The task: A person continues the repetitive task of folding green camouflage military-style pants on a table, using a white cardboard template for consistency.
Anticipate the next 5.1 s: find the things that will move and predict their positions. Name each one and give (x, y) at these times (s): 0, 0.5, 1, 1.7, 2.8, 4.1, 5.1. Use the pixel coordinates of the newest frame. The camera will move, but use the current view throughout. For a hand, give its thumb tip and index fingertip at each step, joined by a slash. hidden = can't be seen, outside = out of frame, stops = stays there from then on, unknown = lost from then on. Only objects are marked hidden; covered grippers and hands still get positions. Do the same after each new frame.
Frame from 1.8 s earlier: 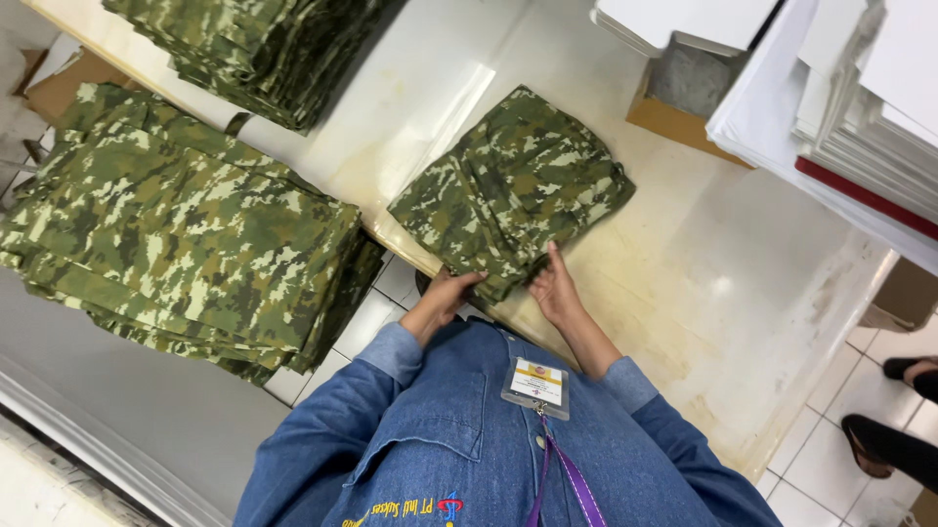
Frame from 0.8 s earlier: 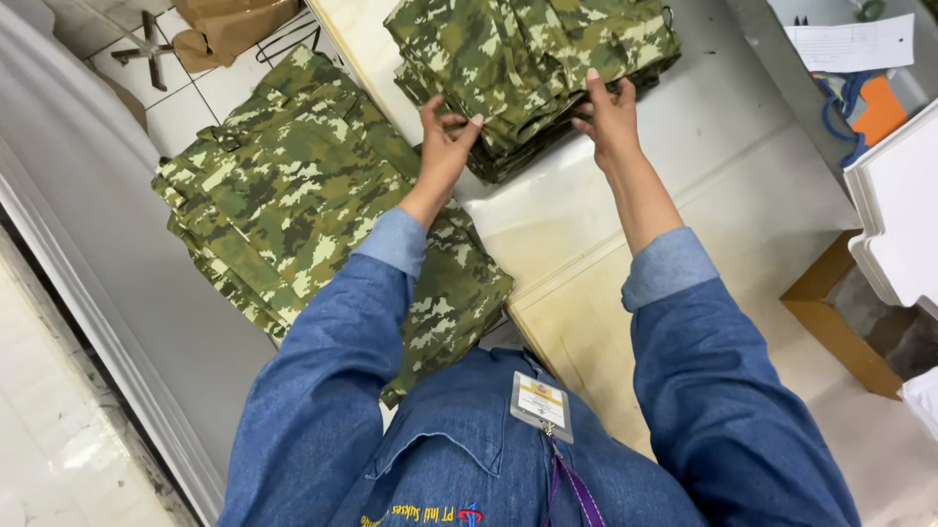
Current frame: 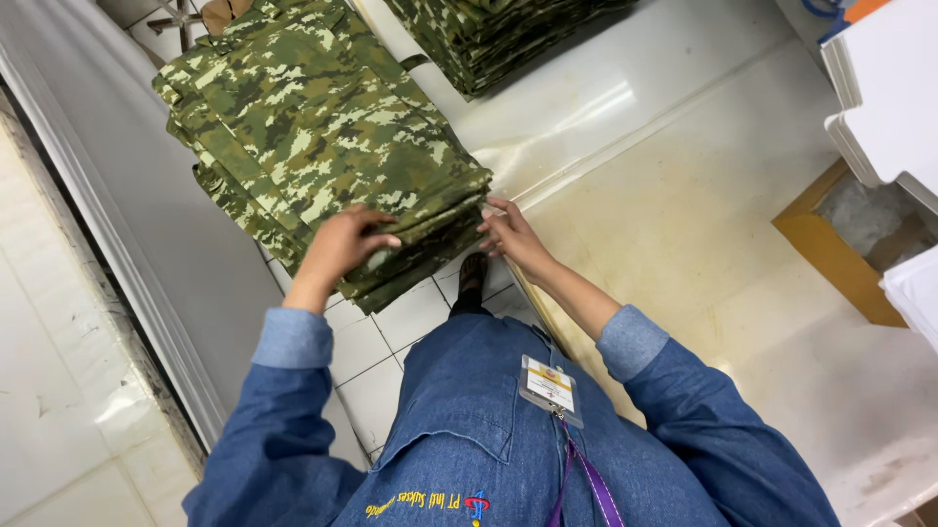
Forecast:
green camouflage pants: (322, 132) (420, 120) (661, 326) (654, 271) (696, 324) (692, 307) (696, 308)
left hand: (401, 246)/(395, 227) (602, 235)/(587, 230) (561, 320)/(570, 281) (650, 264)/(656, 230) (610, 282)/(626, 240) (537, 238)/(530, 228) (529, 234)/(517, 229)
right hand: (485, 211)/(488, 204) (668, 240)/(613, 210) (781, 432)/(836, 445) (687, 286)/(706, 266) outside (583, 250)/(594, 232) (598, 270)/(591, 269)

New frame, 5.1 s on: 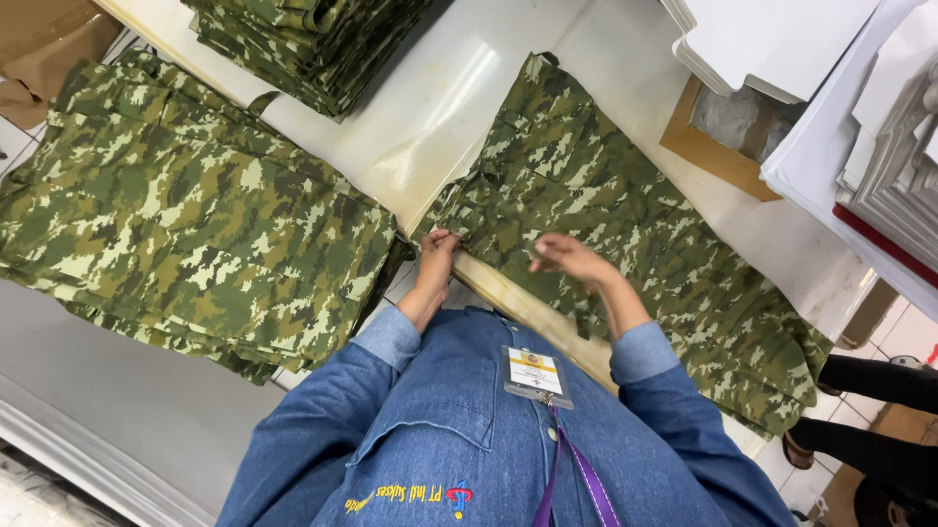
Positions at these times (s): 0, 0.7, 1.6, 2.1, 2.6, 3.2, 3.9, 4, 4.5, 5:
green camouflage pants: (630, 242) (617, 245) (608, 229) (608, 237) (621, 239) (624, 237) (616, 237) (615, 238) (639, 238) (639, 226)
left hand: (459, 235)/(445, 233) (471, 228)/(468, 229) (464, 239)/(455, 226) (416, 317)/(389, 337) (479, 217)/(483, 208) (496, 231)/(498, 226) (446, 235)/(449, 230) (463, 243)/(457, 226) (485, 164)/(486, 161) (519, 49)/(519, 69)
right hand: (536, 249)/(530, 249) (464, 280)/(471, 267) (475, 203)/(479, 213) (436, 233)/(431, 208) (515, 227)/(508, 226) (500, 196)/(498, 192) (488, 270)/(471, 195) (481, 242)/(472, 185) (495, 231)/(499, 210) (462, 232)/(458, 210)

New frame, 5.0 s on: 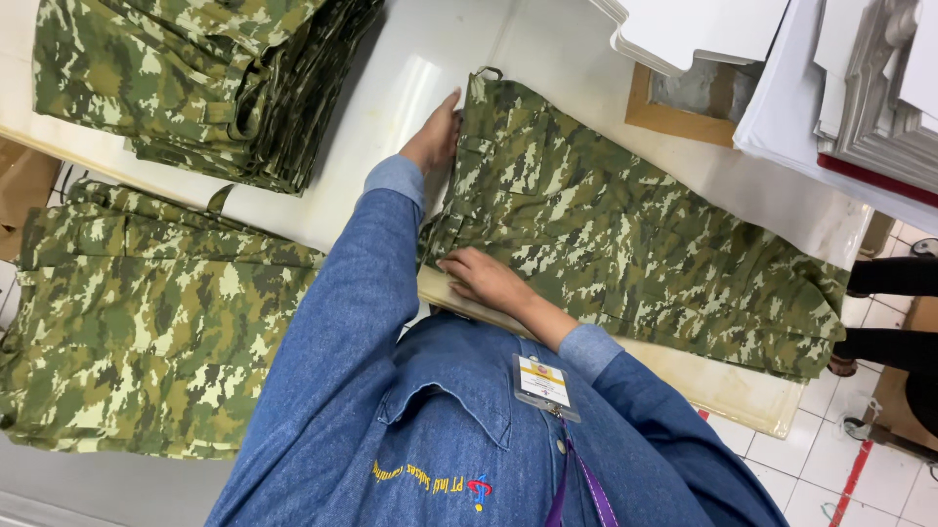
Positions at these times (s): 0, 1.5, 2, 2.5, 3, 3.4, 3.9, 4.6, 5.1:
green camouflage pants: (623, 234) (657, 258) (660, 245) (671, 261) (639, 242) (642, 246) (668, 247) (621, 251) (693, 267)
left hand: (457, 89)/(463, 100) (520, 295)/(519, 287) (503, 206)/(492, 188) (499, 238)/(486, 228) (437, 222)/(429, 221) (467, 199)/(458, 184) (551, 136)/(503, 116) (517, 256)/(525, 224) (492, 240)/(483, 206)
right hand: (450, 285)/(440, 264) (513, 201)/(514, 182) (512, 205)/(506, 190) (582, 143)/(571, 136) (455, 270)/(457, 207) (496, 262)/(485, 233) (523, 299)/(501, 278) (773, 363)/(773, 380) outside

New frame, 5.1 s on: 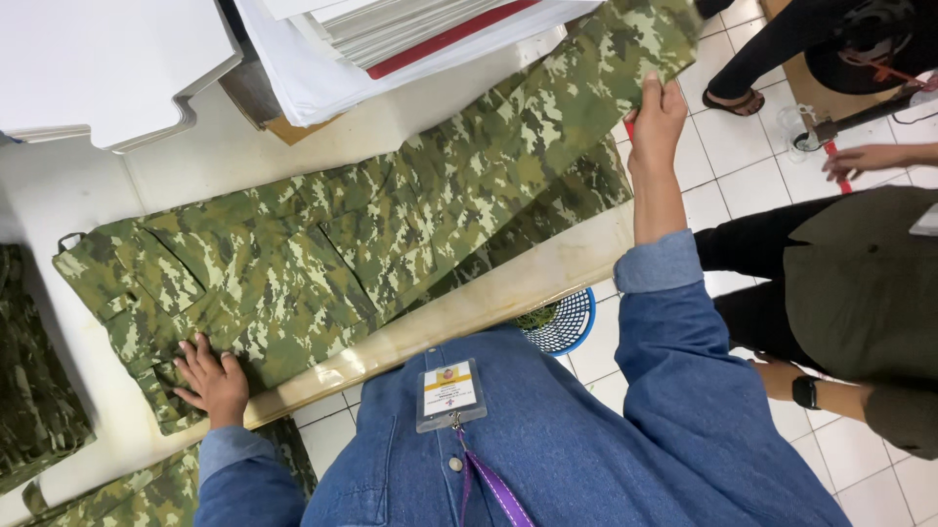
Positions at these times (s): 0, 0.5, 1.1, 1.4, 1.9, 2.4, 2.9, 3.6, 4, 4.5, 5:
green camouflage pants: (374, 242) (360, 257) (360, 249) (353, 248) (357, 247) (343, 250) (356, 251) (351, 256) (393, 250) (346, 265) (349, 268)
left hand: (224, 356)/(200, 334) (208, 364)/(187, 341) (205, 369)/(178, 350) (203, 368)/(181, 347) (202, 369)/(179, 348) (268, 334)/(240, 311) (355, 349)/(340, 319) (358, 357)/(347, 319) (337, 342)/(349, 309) (176, 334)/(242, 310) (255, 342)/(213, 325)
right hand: (653, 74)/(660, 108) (669, 138)/(666, 137) (669, 81)/(672, 86) (630, 114)/(653, 133) (654, 72)/(657, 79) (563, 135)/(579, 104) (638, 164)/(637, 180) (617, 183)/(632, 195) (729, 127)/(768, 124) (280, 408)/(238, 350) (433, 249)/(431, 221)

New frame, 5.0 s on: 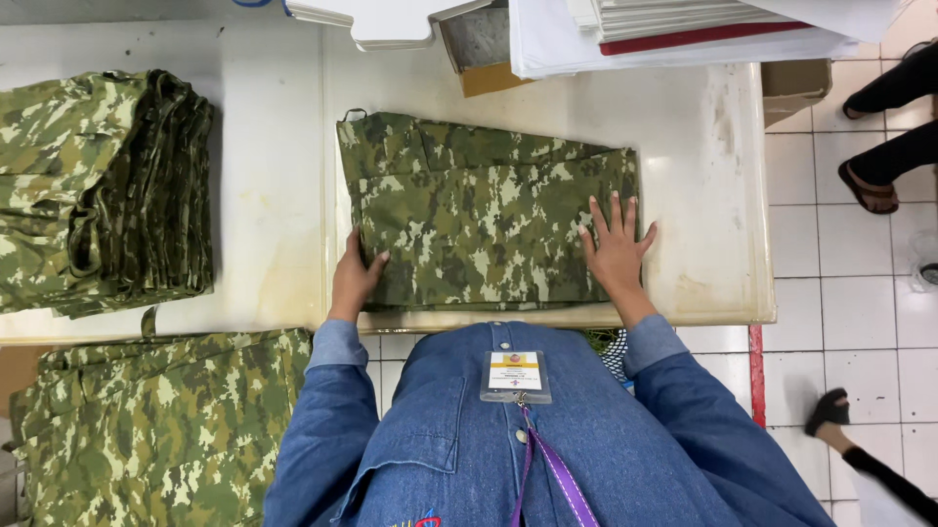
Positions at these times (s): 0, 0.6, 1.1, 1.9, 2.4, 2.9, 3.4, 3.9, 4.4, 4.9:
green camouflage pants: (491, 220) (491, 205) (429, 207) (424, 201) (410, 247) (29, 253) outside outside stops
green camouflage pants: (154, 432) (154, 432) (154, 432) (154, 432) (154, 432) (154, 432) (154, 432) (197, 420) (185, 395) (501, 230)
left hand: (388, 254)/(357, 226) (511, 299)/(521, 262) (386, 250)/(365, 244) (433, 285)/(422, 252) (413, 317)/(403, 340) (60, 312)/(30, 302) (6, 290)/(1, 318) (297, 443)/(262, 409) (242, 375)/(226, 357) (402, 297)/(378, 264)
right hand: (584, 227)/(591, 200) (588, 188)/(597, 167) (435, 197)/(432, 166) (473, 208)/(456, 200) (480, 266)/(483, 277) (153, 171)/(220, 140) (81, 170)/(145, 134) (281, 344)/(274, 331) (189, 334)/(213, 311) (587, 181)/(638, 146)

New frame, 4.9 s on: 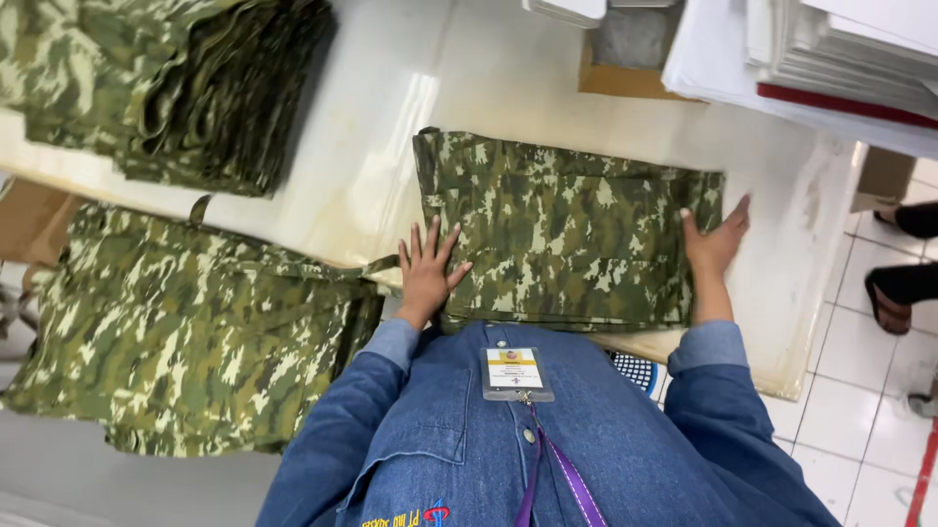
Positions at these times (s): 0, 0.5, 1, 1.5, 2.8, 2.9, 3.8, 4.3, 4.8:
green camouflage pants: (564, 234) (571, 208) (570, 209) (613, 226) (636, 210) stops
left hand: (471, 266)/(459, 227) (487, 195)/(461, 170) (585, 232)/(603, 216) (509, 227)/(496, 196) (470, 247)/(472, 246) (472, 244)/(470, 245) (474, 266)/(459, 280) (429, 260)/(438, 244) (480, 261)/(488, 248)
right hand: (682, 215)/(748, 198) (597, 208)/(598, 181) (663, 235)/(669, 210) (717, 263)/(742, 241) (491, 268)/(492, 247) (496, 275)/(494, 263) (503, 197)/(505, 187) (458, 280)/(471, 250) (482, 276)/(485, 244)

